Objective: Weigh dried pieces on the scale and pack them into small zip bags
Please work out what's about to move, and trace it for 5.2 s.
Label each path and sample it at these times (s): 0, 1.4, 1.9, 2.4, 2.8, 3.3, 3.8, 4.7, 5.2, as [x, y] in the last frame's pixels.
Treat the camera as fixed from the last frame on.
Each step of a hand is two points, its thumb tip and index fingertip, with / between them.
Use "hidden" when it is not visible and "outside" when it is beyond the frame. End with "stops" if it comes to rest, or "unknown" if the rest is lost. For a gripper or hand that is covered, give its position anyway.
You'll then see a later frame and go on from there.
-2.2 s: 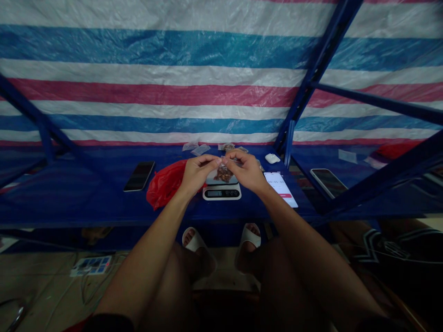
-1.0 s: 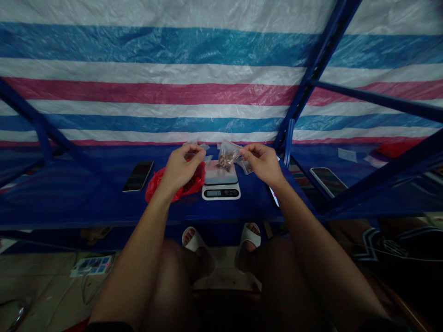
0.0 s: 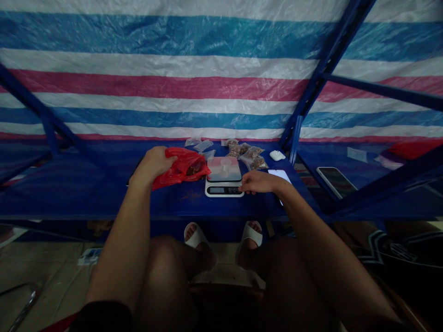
red plastic bag: [181, 167] [162, 167] [158, 168] [157, 172] [157, 172] [157, 175] [160, 173] [153, 174] [155, 175]
left hand: [177, 159]/[174, 158] [184, 159]/[188, 160] [176, 150]/[179, 151] [178, 154]/[182, 157] [179, 155]/[182, 157] [175, 151]/[180, 161] [166, 159]/[179, 161] [171, 173]/[175, 161] [187, 181]/[196, 180]
right hand: [238, 192]/[244, 193] [212, 175]/[211, 176] [191, 180]/[187, 182] [195, 181]/[194, 179] [194, 178]/[194, 176] [194, 181]/[190, 177] [197, 176]/[194, 172] [181, 163]/[173, 165] [203, 169]/[201, 167]

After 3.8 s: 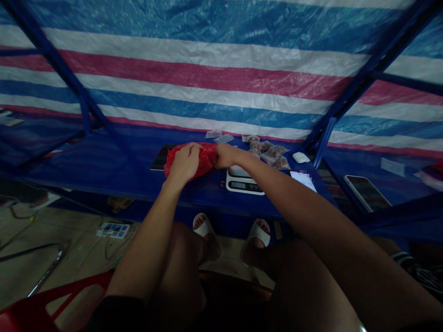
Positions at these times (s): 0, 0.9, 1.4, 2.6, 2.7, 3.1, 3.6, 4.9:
red plastic bag: [193, 159] [186, 159] stops
left hand: [194, 146]/[204, 150] [196, 161]/[199, 150] [210, 171]/[218, 171] [211, 169]/[215, 168] [210, 169]/[214, 168] [202, 156]/[204, 158] [190, 161]/[195, 162] [217, 174]/[215, 172]
right hand: [219, 167]/[215, 163] [206, 153]/[197, 154] [225, 161]/[222, 159] [219, 169]/[219, 170] [220, 170]/[218, 170] [220, 167]/[215, 169] [219, 171]/[216, 172] [225, 171]/[222, 166]

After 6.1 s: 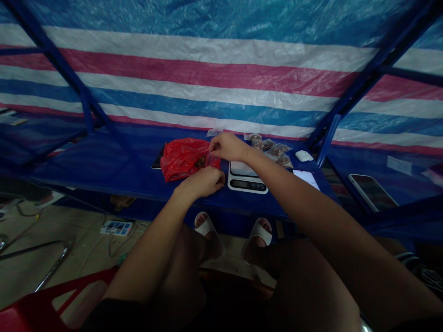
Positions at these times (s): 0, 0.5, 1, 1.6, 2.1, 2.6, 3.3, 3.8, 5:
red plastic bag: [188, 158] [188, 157] [188, 157] [189, 155] [189, 157] [189, 156] [191, 156] [191, 156] [194, 150]
left hand: [219, 184]/[224, 187] [219, 185]/[220, 186] [219, 184]/[223, 187] [199, 160]/[204, 160] [201, 154]/[204, 153] [209, 151]/[210, 150] [197, 146]/[196, 142] [200, 146]/[200, 144] [182, 131]/[182, 131]
right hand: [214, 153]/[208, 154] [231, 140]/[226, 143] [263, 183]/[273, 184] [263, 185]/[272, 185] [297, 154]/[295, 158] [297, 155]/[306, 153] [295, 155]/[301, 151] [297, 154]/[300, 147] [220, 166]/[216, 169]

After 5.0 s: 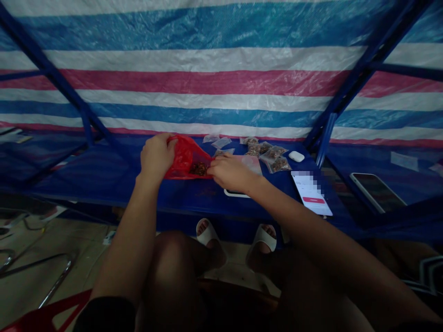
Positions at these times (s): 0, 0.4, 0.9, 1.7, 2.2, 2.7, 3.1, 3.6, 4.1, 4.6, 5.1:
red plastic bag: [187, 159] [188, 164] [190, 164] [191, 166] stops
pinch of brown dried pieces: hidden hidden hidden [198, 166] [200, 164] [199, 163] [199, 167] [247, 152] [246, 156] [246, 159] [244, 168]
right hand: [214, 173]/[211, 176] [207, 174]/[204, 180] [200, 176]/[195, 171] [201, 169]/[198, 170] [205, 167]/[199, 167] [202, 167]/[197, 167] [203, 168]/[198, 169] [246, 158]/[241, 156] [248, 161]/[241, 159] [247, 160]/[242, 161] [242, 159]/[239, 159]

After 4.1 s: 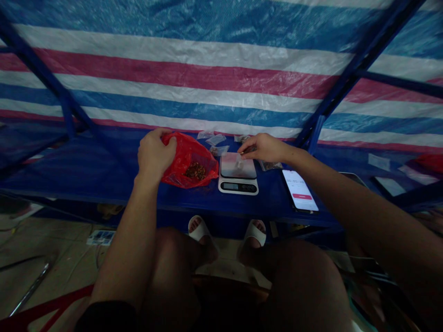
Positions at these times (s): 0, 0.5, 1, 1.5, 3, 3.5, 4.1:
pinch of brown dried pieces: [242, 153] [241, 156] [240, 165] stops
right hand: [243, 158]/[237, 156] [242, 157]/[237, 158] [237, 157]/[234, 157] [200, 169]/[193, 175] [200, 170]/[199, 172] [205, 158]/[200, 160] [245, 157]/[240, 159]

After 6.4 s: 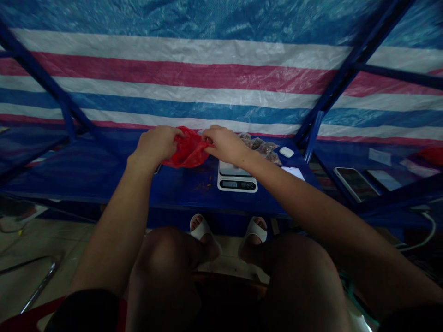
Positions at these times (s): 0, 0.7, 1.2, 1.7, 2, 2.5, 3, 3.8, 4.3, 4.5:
red plastic bag: [187, 148] [194, 157] [192, 154] [193, 153] [192, 153] [198, 160] [198, 160] [198, 160] [197, 159] [191, 155]
left hand: [173, 144]/[184, 137] [181, 148]/[183, 150] [194, 163]/[197, 164] [195, 164]/[200, 167] [194, 164]/[199, 168] [218, 150]/[223, 151] [241, 155]/[246, 155] [211, 153]/[216, 155] [189, 148]/[193, 140] [189, 143]/[195, 140]
right hand: [207, 150]/[204, 149] [209, 184]/[209, 181] [223, 167]/[216, 172] [240, 154]/[238, 155] [241, 153]/[237, 156] [249, 146]/[244, 146] [251, 150]/[245, 150] [248, 150]/[241, 148] [192, 182]/[193, 180] [193, 170]/[193, 170]

